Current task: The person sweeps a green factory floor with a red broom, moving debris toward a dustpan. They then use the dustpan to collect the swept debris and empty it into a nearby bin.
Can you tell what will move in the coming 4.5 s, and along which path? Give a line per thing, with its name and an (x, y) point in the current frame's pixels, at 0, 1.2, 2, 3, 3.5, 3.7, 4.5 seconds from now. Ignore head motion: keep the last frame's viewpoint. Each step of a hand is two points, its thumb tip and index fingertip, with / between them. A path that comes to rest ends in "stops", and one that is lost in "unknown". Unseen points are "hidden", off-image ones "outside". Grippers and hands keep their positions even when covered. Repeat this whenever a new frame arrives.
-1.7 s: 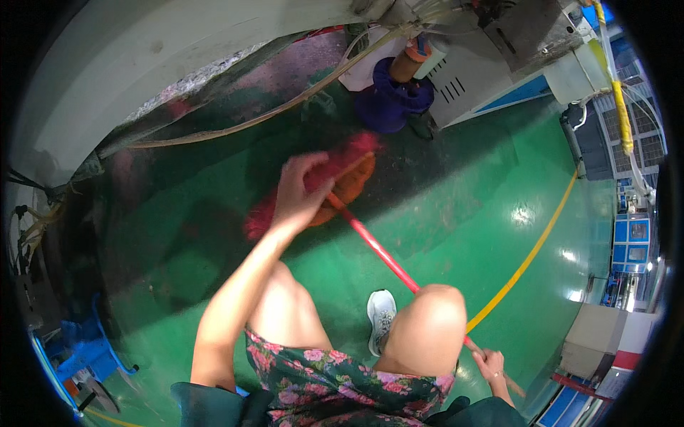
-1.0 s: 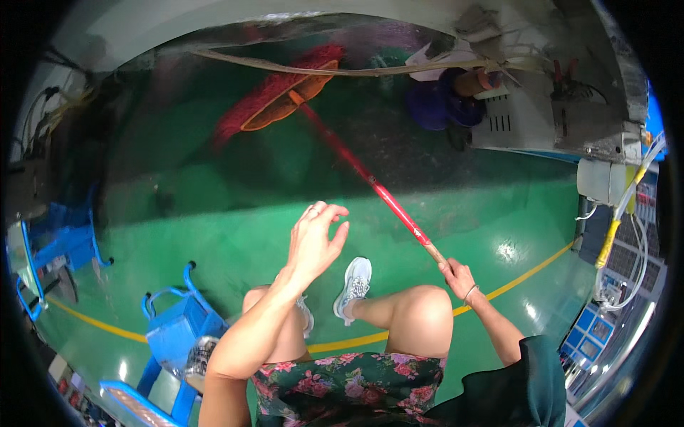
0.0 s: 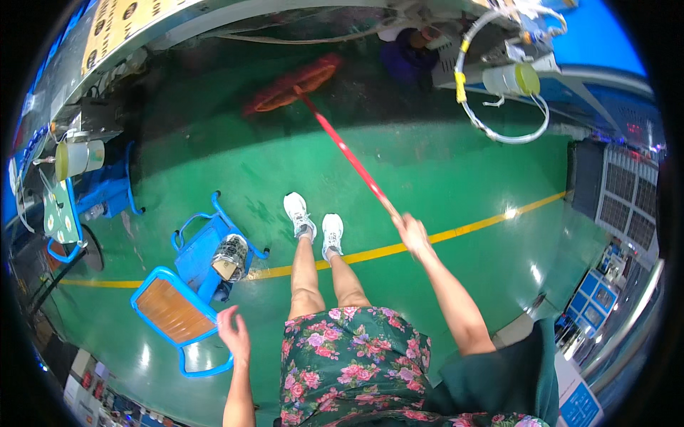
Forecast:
red broom with long handle: (333, 135) (428, 187) (460, 176) (301, 232) (374, 315) (387, 312) (368, 330)
left hand: (239, 317)/(236, 309) (233, 329)/(220, 328) (229, 329)/(216, 325) (239, 339)/(230, 339) (237, 340)/(229, 341) stops
right hand: (396, 218)/(404, 226) (434, 273)/(431, 281) (451, 250)/(444, 260) (346, 298)/(352, 301) (379, 394)/(380, 397) (377, 397)/(374, 400) (353, 405)/(351, 409)

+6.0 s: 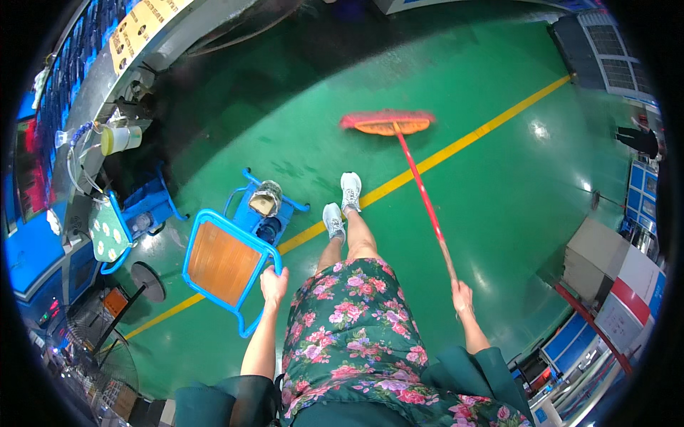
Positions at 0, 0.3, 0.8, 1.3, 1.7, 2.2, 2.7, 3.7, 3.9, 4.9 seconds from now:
red broom with long handle: (415, 173) (395, 142) (433, 187) (430, 189) (428, 185) (419, 214) (395, 238) (346, 340) (320, 355) (283, 355)
blue metal chair with wooden seat: (239, 244) (236, 244) (242, 242) (251, 191) (265, 128) (271, 128) (271, 133) (275, 157) (331, 200) (331, 200)
left hand: (285, 269)/(280, 276) (285, 272)/(280, 278) (285, 272)/(279, 283) (301, 223)/(289, 232) (308, 170)/(292, 177) (313, 154)/(303, 152) (318, 143)/(304, 145) (322, 158)/(326, 129) (317, 297)/(333, 290) (309, 391)/(322, 390)
right hand: (455, 281)/(456, 289) (448, 233)/(451, 243) (475, 276)/(476, 288) (469, 281)/(469, 293) (450, 289)/(446, 302) (403, 296)/(396, 303) (384, 327)/(380, 334) (278, 385)/(270, 387) (246, 363)/(234, 361) (284, 346)/(282, 345)

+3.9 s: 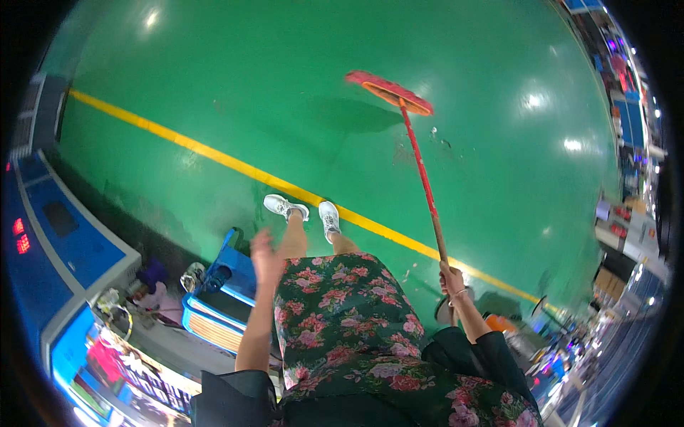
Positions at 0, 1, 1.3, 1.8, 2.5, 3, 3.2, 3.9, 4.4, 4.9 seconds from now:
red broom with long handle: (417, 153) (445, 192) (449, 179) (358, 88) (496, 126) (485, 139) (437, 84) (503, 91) (427, 68) (396, 36)
left hand: (283, 247)/(271, 233) (440, 198)/(441, 169) (441, 176)/(432, 190) (254, 49)/(242, 88) (453, 100)/(445, 104) (461, 89)/(459, 99) (390, 3)/(392, 19) (470, 69)/(467, 73) (356, 20)/(362, 28) (262, 11)/(271, 22)
right hand: (442, 262)/(442, 276) (428, 197)/(427, 200) (431, 188)/(431, 191) (304, 105)/(305, 110) (452, 129)/(450, 136) (443, 142)/(446, 146) (381, 78)/(382, 89) (470, 102)/(471, 105) (377, 83)/(383, 88) (344, 68)/(348, 73)

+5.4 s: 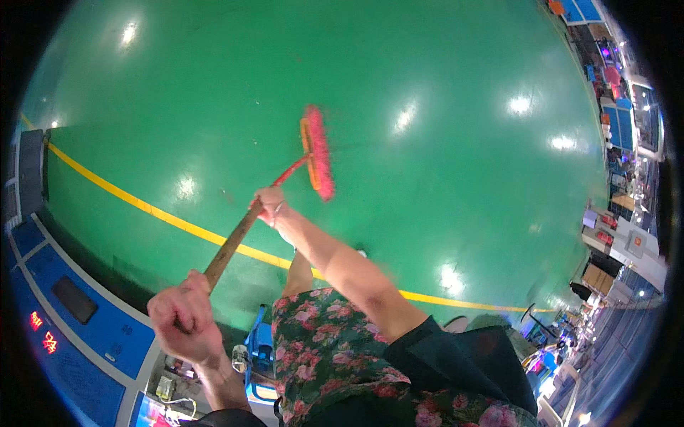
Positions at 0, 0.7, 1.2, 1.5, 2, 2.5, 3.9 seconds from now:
red broom with long handle: (277, 184) (385, 119) (216, 72) (315, 40) (193, 53) outside (259, 246)
left hand: (157, 300)/(184, 325) (312, 184)/(299, 215) (65, 269)/(97, 287) (199, 96)/(215, 114) (71, 145)/(90, 176) outside/(199, 8) (443, 30)/(442, 26)
right hand: (256, 191)/(261, 189) (372, 139)/(376, 141) (208, 135)/(214, 135) (315, 82)/(319, 83) (210, 111)/(215, 109) (279, 29)/(282, 25) (257, 187)/(250, 197)

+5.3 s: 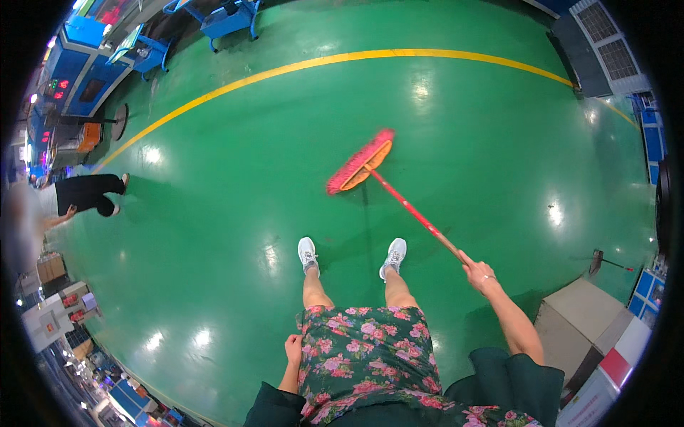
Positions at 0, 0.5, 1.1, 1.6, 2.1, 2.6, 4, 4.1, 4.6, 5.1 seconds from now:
red broom with long handle: (404, 203) (337, 222) (473, 221) (330, 220) (467, 225) (459, 239) (411, 117) (408, 115) (514, 175) (405, 75)
left hand: (301, 336)/(302, 338) (332, 336)/(333, 337) (330, 334)/(331, 335) (327, 343)/(329, 344) (350, 344)/(353, 345) (371, 346)/(372, 347) (371, 283)/(371, 285) (371, 283)/(372, 284) (384, 271)/(385, 273) (384, 255)/(385, 256)
right hand: (465, 268)/(461, 251) (396, 244)/(383, 234) (534, 275)/(529, 259) (393, 238)/(378, 229) (528, 268)/(523, 253) (519, 271)/(509, 261) (461, 163)/(455, 150) (462, 161)/(456, 149) (565, 246)/(563, 233) (477, 128)/(469, 118)

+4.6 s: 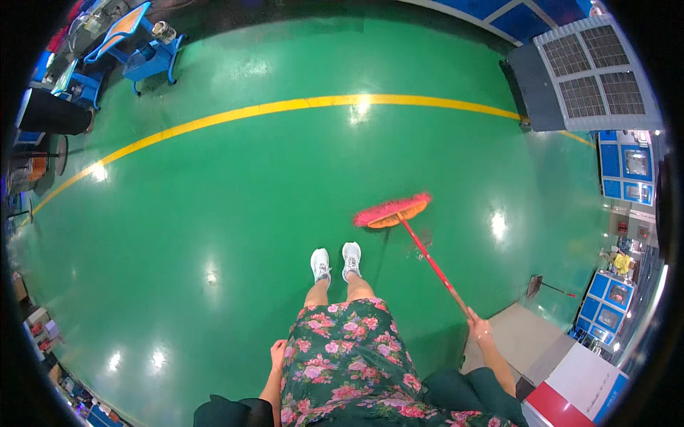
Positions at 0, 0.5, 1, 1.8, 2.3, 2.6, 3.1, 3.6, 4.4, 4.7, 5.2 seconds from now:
red broom with long handle: (422, 249) (304, 152) (394, 167) (327, 66) (345, 65) (419, 96) (310, 19) (398, 64) (368, 23) (397, 38) (361, 15)
left hand: (286, 340)/(288, 341) (285, 328)/(286, 328) (299, 283)/(301, 286) (272, 195)/(274, 199) (261, 173)/(262, 178) (263, 165)/(265, 169) (264, 155)/(265, 159) (289, 121)/(290, 126) (318, 39)/(317, 43) (319, 30)/(316, 34) (329, 13)/(328, 15)
right hand: (468, 322)/(469, 308) (377, 213)/(372, 200) (459, 226)/(455, 213) (398, 116)/(391, 107) (415, 105)/(409, 95) (490, 147)/(485, 136) (361, 48)/(357, 43) (463, 114)/(459, 104) (417, 53)/(414, 48) (446, 75)/(446, 69) (374, 49)/(376, 44)

